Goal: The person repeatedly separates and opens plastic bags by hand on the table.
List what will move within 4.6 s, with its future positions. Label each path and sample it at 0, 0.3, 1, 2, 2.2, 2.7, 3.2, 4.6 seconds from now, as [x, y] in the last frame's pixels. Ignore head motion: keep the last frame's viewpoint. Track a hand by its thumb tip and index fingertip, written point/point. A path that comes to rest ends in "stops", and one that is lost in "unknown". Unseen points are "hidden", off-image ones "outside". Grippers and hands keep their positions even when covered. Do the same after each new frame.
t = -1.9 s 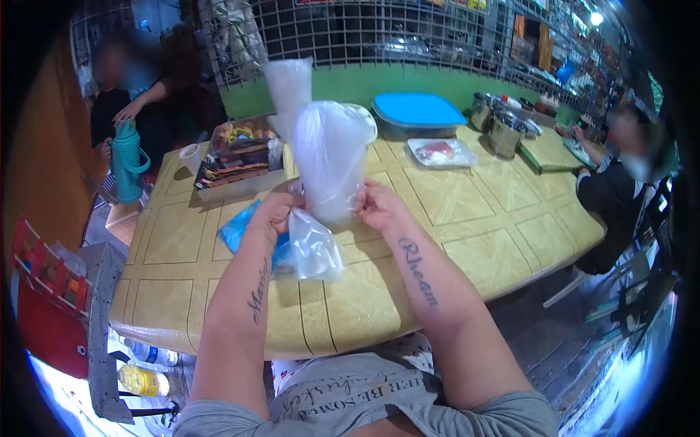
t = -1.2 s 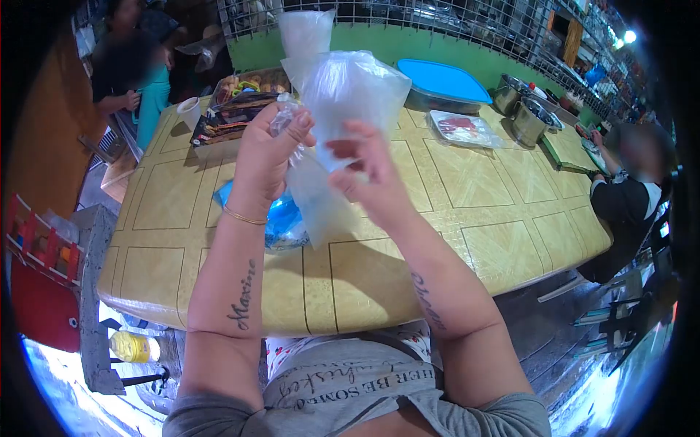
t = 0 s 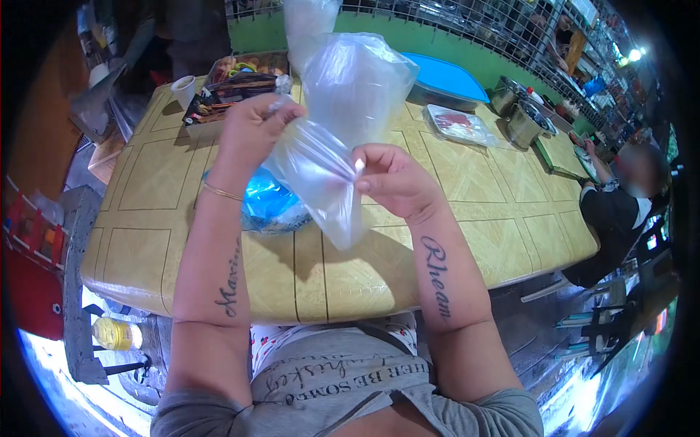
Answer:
blue plastic bag packet: [266, 201] [266, 201] [266, 201] [266, 201] [266, 201] [266, 201] [266, 201] [294, 195]
clear plastic bag: [319, 177] [309, 143] [349, 141] [328, 222] [348, 190] [347, 14] [350, 101] [350, 98]
left hand: [302, 109]/[294, 117] [259, 88]/[247, 107] [345, 162]/[325, 155] [319, 182]/[326, 126] [274, 135]/[303, 125] outside [314, 122]/[321, 121] [295, 195]/[295, 178]
right hand: [362, 184]/[355, 168] [400, 126]/[388, 126] [353, 144]/[361, 127] [330, 190]/[329, 179] [388, 128]/[378, 113] [431, 38]/[428, 19] [387, 139]/[378, 124] [328, 171]/[333, 163]

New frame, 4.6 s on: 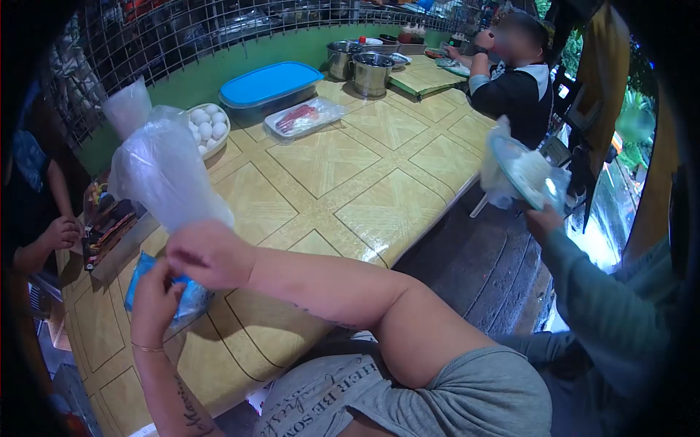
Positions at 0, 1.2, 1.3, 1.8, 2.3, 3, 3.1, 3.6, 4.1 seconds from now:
blue plastic bag packet: [175, 293] [178, 297] [178, 297] [174, 286] [174, 286] [150, 283] [151, 283] [164, 301] [164, 301]
clear plastic bag: hidden hidden hidden hidden hidden hidden [185, 274] [184, 277] [169, 268]
left hand: [185, 286]/[176, 272] [162, 279]/[158, 275] [154, 275]/[151, 271] [142, 287]/[133, 275] [132, 277]/[125, 273] [187, 288]/[171, 259] [185, 286]/[171, 260] [178, 288]/[163, 248] [115, 258]/[124, 259]
right hand: [179, 262]/[178, 253] [197, 300]/[189, 294] [199, 302]/[192, 295] [188, 291]/[185, 292] [197, 294]/[192, 290] [180, 274]/[180, 272] [179, 264]/[179, 262] [177, 217]/[177, 215] [183, 217]/[176, 217]

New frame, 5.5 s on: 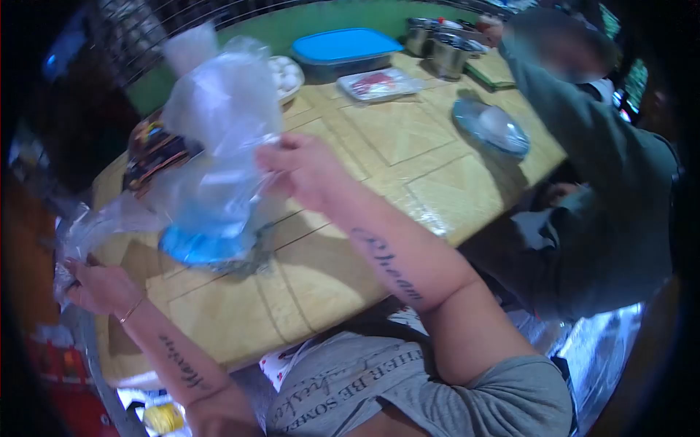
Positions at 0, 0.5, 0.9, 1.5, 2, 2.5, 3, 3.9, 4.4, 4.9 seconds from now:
clear plastic bag: [219, 186] [224, 201] [210, 217] [223, 198] [200, 125] [241, 111] [251, 106] [251, 116] [247, 101] [247, 101]
clear plastic bag: [93, 235] [170, 223] [141, 241] [141, 241] [141, 241] [141, 241] [141, 241] [141, 241] [160, 180] [194, 200]
left hand: [70, 254]/[73, 260] [165, 216]/[149, 210] [199, 214]/[193, 218] [244, 237]/[230, 217] [87, 112]/[106, 91] [200, 146]/[205, 134] [219, 155]/[213, 150] [152, 178]/[142, 169] [165, 187]/[162, 199] [167, 175]/[178, 176]
right hand: [259, 150]/[261, 152] [248, 171]/[252, 168] [227, 200]/[240, 206] [223, 185]/[244, 172] [301, 7]/outside [299, 123]/[281, 111] [295, 121]/[290, 117] [276, 180]/[274, 153] [275, 133]/[278, 119] [234, 206]/[232, 201]

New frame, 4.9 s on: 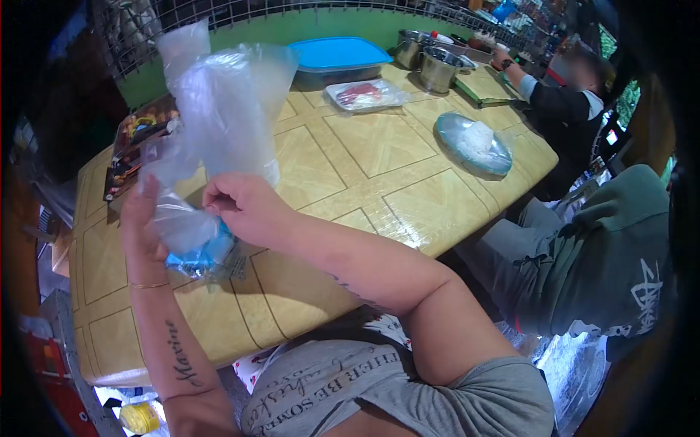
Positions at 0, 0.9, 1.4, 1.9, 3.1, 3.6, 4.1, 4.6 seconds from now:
clear plastic bag: [175, 202] [161, 178] [163, 203] [177, 179] [193, 194] [166, 210] [156, 249] [193, 42]
left hand: [150, 174]/[161, 175] [105, 210]/[89, 200] [164, 188]/[161, 185] [185, 203]/[169, 187] [226, 212]/[210, 208] [131, 212]/[106, 205] [158, 151]/[162, 162] [139, 54]/[162, 38]
right hand: [213, 210]/[212, 205] [227, 200]/[223, 198] [218, 252]/[210, 213] [224, 160]/[206, 175] [216, 194]/[221, 170] [223, 163]/[226, 150] [220, 160]/[240, 132] [289, 15]/[285, 14]

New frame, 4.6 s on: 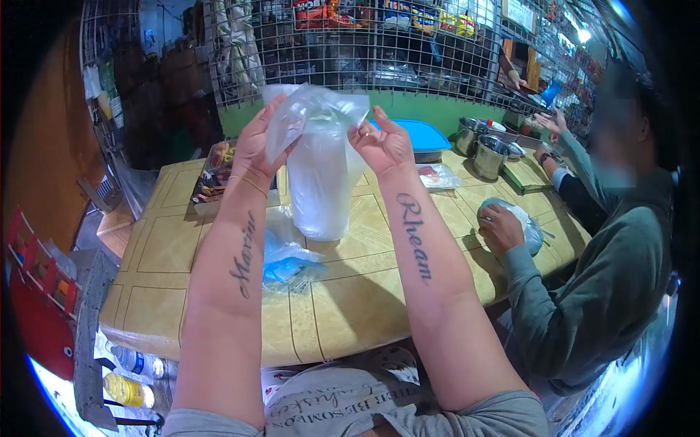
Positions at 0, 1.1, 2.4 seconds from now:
clear plastic bag: [315, 115] [317, 166] [317, 166]
clear plastic bag: [279, 235] [279, 235] [295, 223]
left hand: [271, 106]/[287, 99] [281, 230]/[273, 225] [268, 209]/[266, 215]
right hand: [377, 110]/[373, 106] [369, 181]/[370, 175] [310, 219]/[315, 207]

